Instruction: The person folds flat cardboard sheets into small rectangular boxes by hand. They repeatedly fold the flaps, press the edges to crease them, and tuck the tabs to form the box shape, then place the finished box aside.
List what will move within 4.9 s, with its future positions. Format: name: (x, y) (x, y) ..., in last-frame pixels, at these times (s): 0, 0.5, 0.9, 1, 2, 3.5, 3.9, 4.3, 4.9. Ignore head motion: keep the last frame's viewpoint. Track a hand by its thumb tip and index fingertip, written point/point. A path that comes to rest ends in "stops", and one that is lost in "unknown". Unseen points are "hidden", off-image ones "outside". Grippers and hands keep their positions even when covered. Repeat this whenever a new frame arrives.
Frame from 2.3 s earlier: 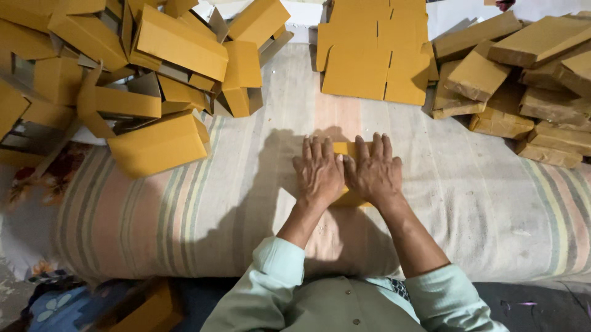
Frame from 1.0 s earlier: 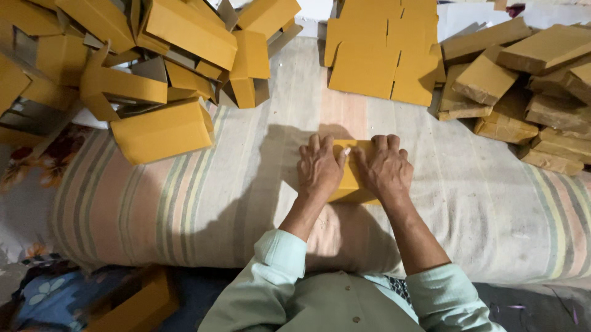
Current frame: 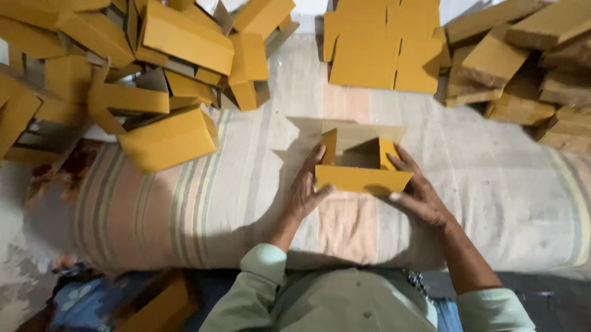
left hand: (337, 186)/(320, 144) (325, 169)/(324, 160) (326, 169)/(308, 143) (325, 168)/(305, 134) (297, 171)/(295, 144) (370, 149)/(364, 138) (344, 150)/(338, 148) (332, 146)/(323, 145) (331, 148)/(323, 145)
right hand: (391, 198)/(390, 159) (381, 176)/(388, 163) (383, 172)/(402, 147) (378, 167)/(409, 138) (301, 170)/(311, 144) (374, 158)/(387, 142) (375, 157)/(389, 143) (338, 151)/(349, 141) (371, 145)/(380, 141)

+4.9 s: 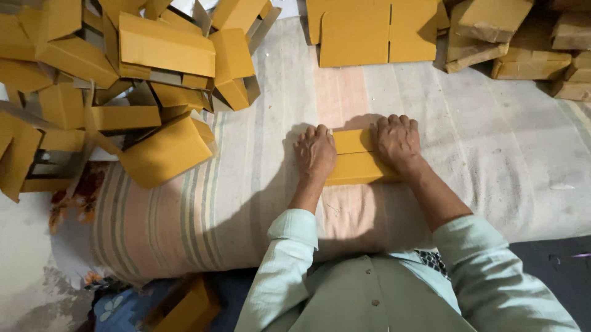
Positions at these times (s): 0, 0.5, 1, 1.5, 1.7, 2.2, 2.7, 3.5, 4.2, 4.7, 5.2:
left hand: (331, 135)/(324, 133) (357, 179)/(345, 143) (338, 184)/(331, 145) (344, 177)/(344, 145) (335, 180)/(330, 148) (347, 179)/(336, 148) (360, 143)/(345, 124) (343, 134)/(338, 127) (344, 129)/(338, 134) (358, 149)/(353, 128) (350, 160)/(338, 135)
right hand: (372, 125)/(381, 119) (352, 188)/(365, 134) (369, 181)/(368, 133) (349, 182)/(351, 140) (367, 182)/(369, 138) (363, 178)/(371, 138) (365, 163)/(382, 133) (350, 137)/(358, 123) (373, 131)/(381, 124) (355, 186)/(370, 131) (341, 181)/(354, 129)

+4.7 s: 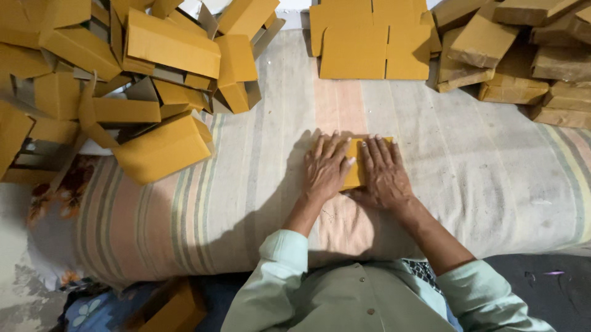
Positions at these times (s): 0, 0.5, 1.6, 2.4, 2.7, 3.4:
left hand: (352, 159)/(348, 139) (344, 169)/(334, 144) (342, 137)/(338, 142) (345, 167)/(341, 143) (344, 196)/(333, 157) (330, 168)/(311, 148)
right hand: (348, 194)/(365, 142) (335, 189)/(350, 139) (366, 139)/(375, 141) (347, 166)/(353, 139) (350, 194)/(364, 147) (380, 173)/(394, 143)

